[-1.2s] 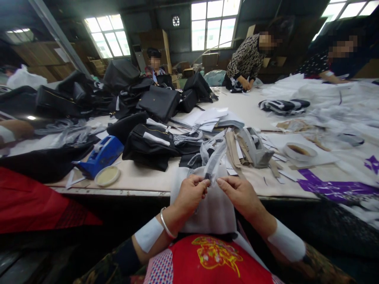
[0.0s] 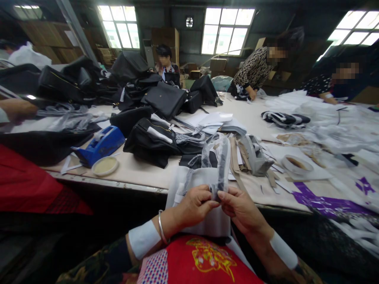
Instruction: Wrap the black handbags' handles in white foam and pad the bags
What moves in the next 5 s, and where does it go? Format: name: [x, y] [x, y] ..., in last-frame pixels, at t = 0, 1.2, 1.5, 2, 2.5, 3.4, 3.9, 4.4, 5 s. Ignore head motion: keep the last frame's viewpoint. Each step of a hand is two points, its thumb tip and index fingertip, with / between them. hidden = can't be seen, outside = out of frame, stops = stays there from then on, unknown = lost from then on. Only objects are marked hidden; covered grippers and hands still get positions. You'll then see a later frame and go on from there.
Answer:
left hand: [219, 204]/[208, 212] [218, 194]/[213, 200] [216, 200]/[217, 208] [213, 190]/[207, 199] [214, 201]/[209, 209] [212, 187]/[206, 194] [214, 194]/[208, 202] [213, 184]/[213, 198] [219, 186]/[219, 193]
right hand: [218, 192]/[220, 199] [214, 202]/[214, 206] [215, 192]/[220, 202] [214, 203]/[212, 207] [212, 201]/[213, 206] [212, 201]/[213, 207] [209, 190]/[209, 196] [208, 188]/[209, 195] [218, 182]/[218, 192]

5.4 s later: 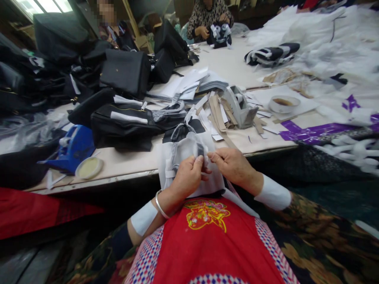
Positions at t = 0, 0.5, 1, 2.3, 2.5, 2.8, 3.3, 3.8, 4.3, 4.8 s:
black handbag with foam sheet and wrapped straps: [189, 162] [190, 163] [189, 165] [182, 170] [180, 167] [180, 168] [180, 169] [172, 170] stops
white foam roll: [240, 203] [241, 207] [241, 208] [203, 177] [203, 177] [204, 177] [201, 174] [193, 174] stops
brown and white paper strip: [229, 141] [229, 141] [229, 141] [229, 141] [229, 141] [229, 141] [227, 140] [234, 142] [237, 153] [240, 153]
left hand: [206, 156]/[205, 165] [201, 159]/[205, 167] [199, 159]/[204, 165] [197, 173]/[204, 180] [201, 173]/[205, 177] [203, 172]/[205, 175] [202, 165]/[208, 175] [195, 166]/[196, 176] stops
right hand: [210, 154]/[215, 166] [226, 190]/[217, 184] [247, 204]/[226, 189] [200, 176]/[209, 186] [201, 174]/[211, 184] [203, 171]/[211, 184] [222, 141]/[225, 137] [235, 147]/[240, 145] [228, 135]/[228, 138] [227, 134]/[224, 137]

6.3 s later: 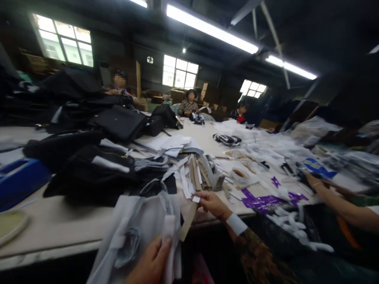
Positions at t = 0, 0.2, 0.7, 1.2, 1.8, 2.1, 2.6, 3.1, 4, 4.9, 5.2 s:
black handbag with foam sheet and wrapped straps: [142, 237] [143, 240] [144, 239] [143, 238] [145, 238] [148, 237] [150, 235] [144, 241] stops
white foam roll: [168, 248] [169, 249] [170, 249] [170, 248] [169, 249] [168, 250] [169, 253] [175, 253] [170, 252] [175, 254] [174, 253]
brown and white paper strip: [189, 217] [195, 221] [210, 219] [208, 227] [206, 226] [205, 235] [186, 248] [178, 249] [171, 249] [169, 249] [175, 248]
left hand: [172, 239]/[176, 240] [173, 239]/[174, 253] [173, 240]/[175, 252] [174, 239]/[176, 250] [173, 239]/[175, 254] [171, 240]/[177, 254] [171, 246]/[175, 256] [174, 251]/[173, 260] [170, 253]/[170, 256] [176, 252]/[172, 279] [174, 247]/[173, 270]
right hand: [196, 203]/[192, 198] [196, 200]/[194, 198] [199, 197]/[198, 195] [196, 197]/[196, 198] [197, 205]/[196, 199] [191, 224]/[189, 221] [188, 244]/[188, 256] [179, 243]/[174, 252] [172, 249]/[171, 253] [171, 247]/[175, 255] [179, 241]/[179, 229]

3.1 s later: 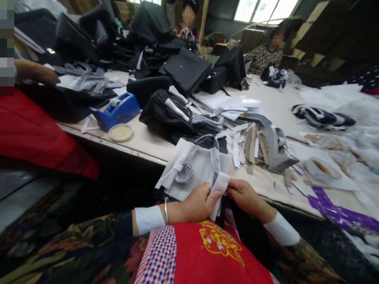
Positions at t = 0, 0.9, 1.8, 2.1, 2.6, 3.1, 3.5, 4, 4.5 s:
brown and white paper strip: [223, 193] [217, 190] [216, 189] [221, 191] [217, 196] [217, 195] [211, 189] [215, 190] [215, 189]
left hand: [219, 192]/[214, 197] [215, 191]/[212, 193] [222, 194]/[212, 207] [220, 190]/[214, 203] [218, 206]/[218, 204] [218, 197]/[221, 193] [217, 195]/[220, 195] [217, 199]/[213, 205] [216, 198]/[213, 207]
right hand: [223, 189]/[217, 193] [217, 190]/[215, 192] [218, 189]/[218, 195] [226, 188]/[226, 181] [221, 184]/[222, 187] [227, 188]/[226, 176] [220, 196]/[208, 186] [225, 195]/[224, 200] [226, 187]/[223, 190]

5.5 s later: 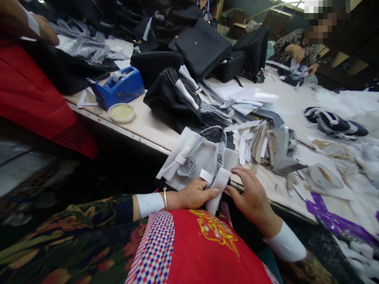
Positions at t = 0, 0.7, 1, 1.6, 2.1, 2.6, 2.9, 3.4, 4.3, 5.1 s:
brown and white paper strip: [217, 183] [215, 181] [214, 180] [215, 181] [215, 180] [209, 177] [210, 176] [209, 180] [207, 183] [214, 187]
right hand: [227, 185]/[227, 173] [223, 180]/[225, 190] [223, 182]/[221, 188] [223, 186]/[225, 191] [228, 193]/[221, 182] [217, 202]/[216, 200] [212, 186]/[215, 191] [212, 186]/[209, 187] [209, 186]/[212, 188] [223, 201]/[212, 190]

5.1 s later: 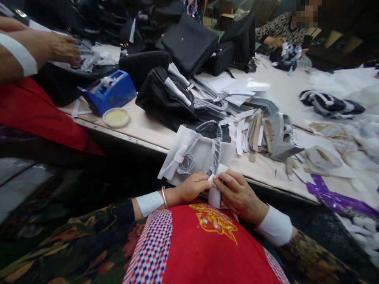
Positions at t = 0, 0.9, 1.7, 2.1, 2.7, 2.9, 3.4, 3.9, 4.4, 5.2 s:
white foam roll: [217, 186] [219, 185] [214, 180] [216, 181] [217, 183] [216, 183] [218, 179] [215, 179] [216, 178] [222, 181]
left hand: [215, 183]/[213, 191] [214, 177]/[213, 188] [215, 175]/[213, 184] [218, 177]/[215, 186] [218, 178]/[216, 187] [217, 179]/[216, 188] [219, 177]/[218, 184] [220, 175]/[217, 181] [220, 176]/[217, 181] [218, 179]/[218, 185]
right hand: [223, 192]/[211, 182] [223, 181]/[220, 187] [218, 179]/[215, 186] [223, 181]/[219, 177] [219, 180]/[215, 183] [218, 179]/[215, 185] [225, 179]/[219, 182] [306, 131]/[305, 130] [297, 149]/[295, 157] [222, 177]/[222, 185]

